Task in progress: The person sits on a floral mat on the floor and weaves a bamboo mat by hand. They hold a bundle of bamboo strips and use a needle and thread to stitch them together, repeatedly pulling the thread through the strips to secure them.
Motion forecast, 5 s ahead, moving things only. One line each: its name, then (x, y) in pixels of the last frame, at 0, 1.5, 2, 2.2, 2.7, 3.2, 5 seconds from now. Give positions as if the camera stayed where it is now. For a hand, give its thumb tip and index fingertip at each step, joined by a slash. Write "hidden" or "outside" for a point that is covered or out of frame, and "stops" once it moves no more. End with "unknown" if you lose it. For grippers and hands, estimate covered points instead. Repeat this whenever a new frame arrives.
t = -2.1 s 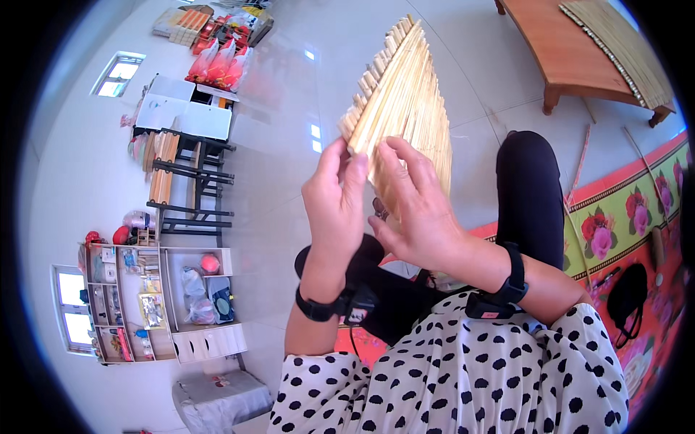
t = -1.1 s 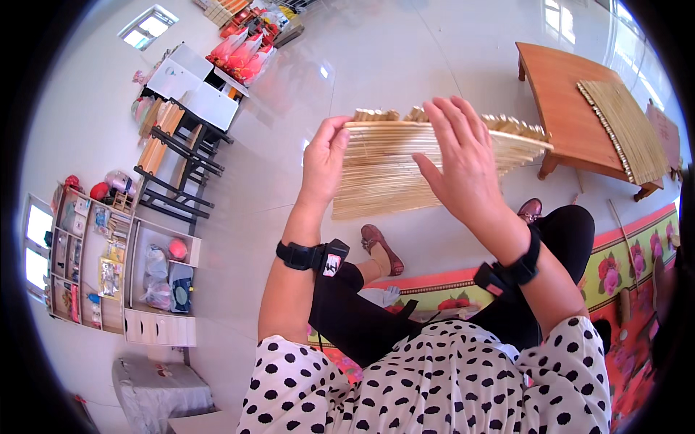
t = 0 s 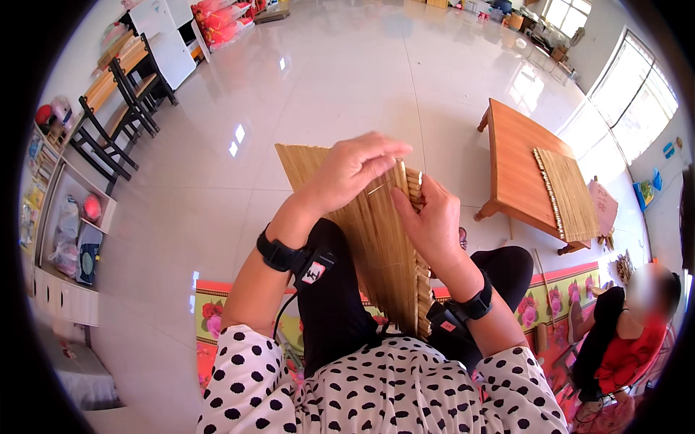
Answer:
stitched bamboo strip mat: (375, 226) (368, 203) (353, 188) (366, 195) (350, 187) (342, 188) (344, 188)
sewing needle with white thread: hidden (109, 237) (369, 192) (368, 196) (321, 179) (336, 189) (378, 199)
left hand: (392, 157)/(404, 154) (99, 229)/(100, 221) (370, 198)/(364, 186) (362, 205)/(360, 207) (328, 191)/(329, 200) (335, 197)/(326, 210) (364, 211)/(368, 202)
right hand: (395, 191)/(416, 197) (406, 189)/(428, 203) (385, 201)/(399, 193) (384, 202)/(396, 190) (368, 205)/(375, 184) (376, 208)/(386, 192) (391, 209)/(402, 198)

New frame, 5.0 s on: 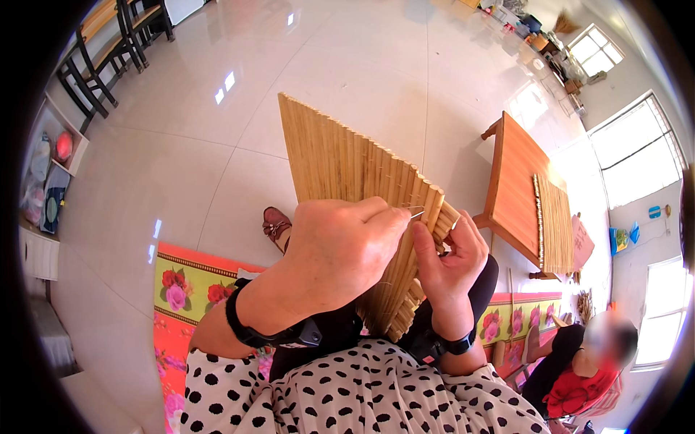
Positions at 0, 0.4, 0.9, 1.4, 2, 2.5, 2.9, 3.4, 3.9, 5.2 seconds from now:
stitched bamboo strip mat: (364, 184) (360, 186) (361, 185) (354, 199) (305, 219) (309, 213) (307, 211) (307, 199) (344, 191) (353, 189)
sewing needle with white thread: (414, 216) (412, 216) (411, 215) (377, 227) (288, 274) (221, 306) (228, 300) (282, 264) (370, 225) (402, 221)
left hand: (392, 225)/(401, 217) (390, 224)/(397, 218) (388, 226)/(397, 217) (353, 236)/(368, 228) (220, 312)/(220, 299) (219, 311)/(214, 299) (221, 310)/(222, 295) (257, 284)/(271, 270) (346, 243)/(372, 214) (376, 244)/(398, 216)
right hand: (416, 224)/(431, 214) (413, 226)/(429, 203) (411, 226)/(426, 204) (381, 240)/(399, 212) (308, 316)/(297, 269) (306, 312)/(292, 248) (304, 314)/(283, 245) (320, 290)/(326, 229) (384, 224)/(401, 194) (417, 217)/(428, 200)

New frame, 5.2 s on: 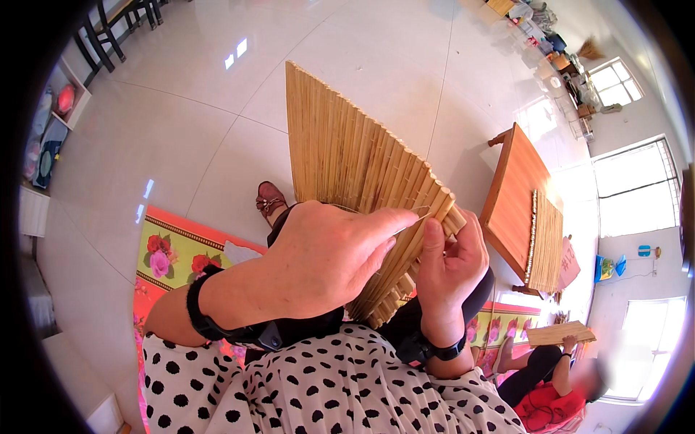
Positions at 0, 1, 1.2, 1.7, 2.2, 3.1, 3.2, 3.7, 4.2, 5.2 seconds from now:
stitched bamboo strip mat: (364, 179) (355, 186) (354, 191) (358, 184) (382, 167) (379, 167) (381, 167) (388, 185) (388, 187) (361, 203)
sewing needle with white thread: (413, 222) (384, 225) (373, 227) (328, 231) (322, 231) (322, 235) hidden hidden hidden hidden
left hand: (383, 242)/(409, 217) (353, 243)/(364, 233) (338, 240)/(352, 230) (299, 253)/(311, 243) (302, 245)/(308, 233) (308, 242)/(313, 234) (311, 239)/(314, 233) (288, 227)/(287, 225) (292, 225)/(289, 221) (284, 192)/(264, 167)
right hand: (425, 219)/(439, 204) (389, 227)/(410, 205) (379, 233)/(402, 207) (356, 252)/(383, 190) (361, 256)/(389, 192) (355, 260)/(378, 196) (353, 262)/(378, 196) (342, 255)/(374, 189) (337, 249)/(376, 189) (302, 253)/(327, 188)

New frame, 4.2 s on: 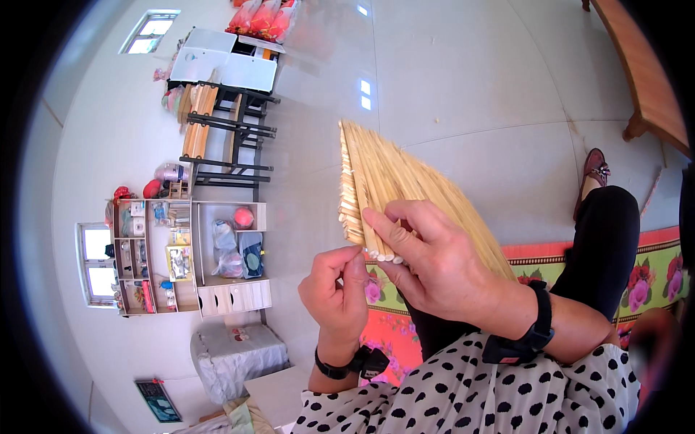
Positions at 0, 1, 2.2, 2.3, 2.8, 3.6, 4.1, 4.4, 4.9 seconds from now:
stitched bamboo strip mat: (407, 193) (417, 210) (400, 202) (387, 198) (414, 196) (526, 149) (545, 161) (551, 174) (545, 191)
sewing needle with white thread: hidden hidden hidden hidden (407, 120) (542, 116) (593, 244) hidden hidden
left hand: (352, 257)/(351, 255) (323, 246)/(311, 236) (323, 240)/(306, 217) (310, 237)/(300, 204) (397, 170)/(393, 157) (556, 173)/(541, 139) (579, 282)/(591, 241) (375, 241)/(368, 204) (466, 260)/(468, 245)
right hand: (389, 263)/(370, 215) (371, 271)/(347, 230) (386, 254)/(365, 212) (393, 245)/(371, 209) (435, 169)/(410, 141) (555, 175)/(579, 136) (623, 222)/(624, 221) (636, 195)/(641, 198) (609, 206)/(618, 218)

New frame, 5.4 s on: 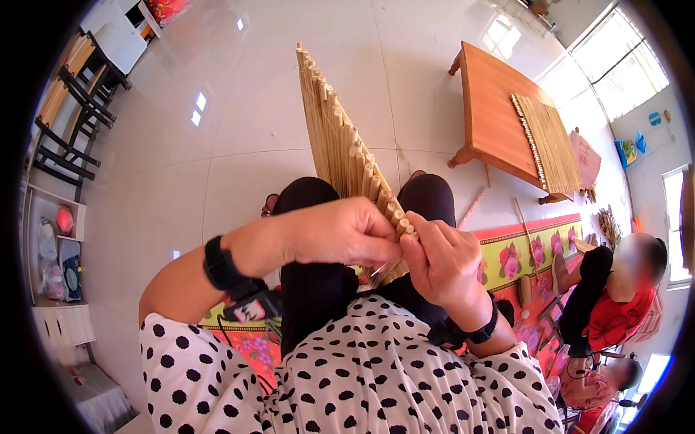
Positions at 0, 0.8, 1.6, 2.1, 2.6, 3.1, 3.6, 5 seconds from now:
stitched bamboo strip mat: (350, 168) (364, 172) (378, 173) (376, 175) (373, 163) (365, 156) (355, 160) (353, 163)
left hand: (399, 255)/(380, 271) (288, 248)/(294, 225) (238, 221)/(239, 234) (173, 264)/(172, 261) (246, 226)/(247, 219) (316, 253)/(319, 258) (260, 188)/(265, 240) (226, 187)/(233, 245)
right hand: (401, 236)/(413, 217) (433, 214)/(437, 201) (407, 241)/(431, 207) (392, 237)/(413, 222) (384, 240)/(407, 220) (355, 238)/(385, 209) (339, 258)/(360, 215) (343, 277)/(359, 246)

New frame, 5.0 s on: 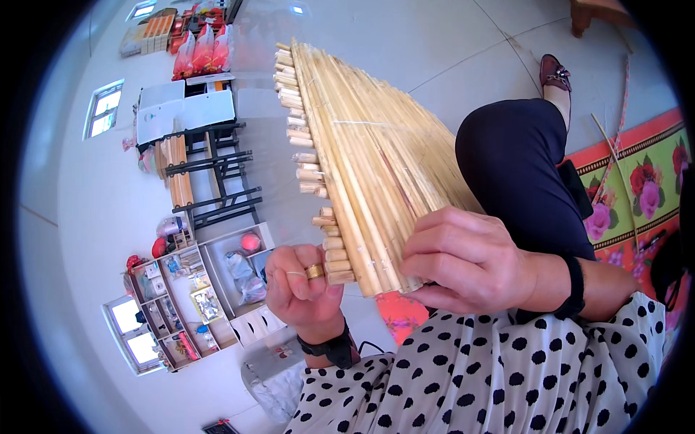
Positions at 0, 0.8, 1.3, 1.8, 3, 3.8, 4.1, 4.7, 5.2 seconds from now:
stitched bamboo strip mat: (375, 163) (372, 156) (411, 171) (411, 171) (411, 171) (407, 173) (407, 166) stops
sewing needle with white thread: hidden hidden (552, 313) (425, 285) (455, 315) (468, 275) (473, 261) (468, 262) (462, 260)
left hand: (260, 269)/(292, 295) (277, 302)/(311, 304) (255, 307)/(304, 289) (257, 252)/(267, 215) (416, 341)/(408, 341) (452, 276)/(448, 277) (454, 266)/(448, 268) (448, 269)/(443, 270) (440, 267)/(435, 267)
right hand: (412, 292)/(412, 265) (429, 267)/(414, 244) (518, 316)/(532, 298) (422, 297)/(416, 300) (497, 298)/(497, 289) (516, 240)/(522, 209) (512, 228)/(526, 199) (506, 228)/(520, 197) (502, 228)/(515, 197)

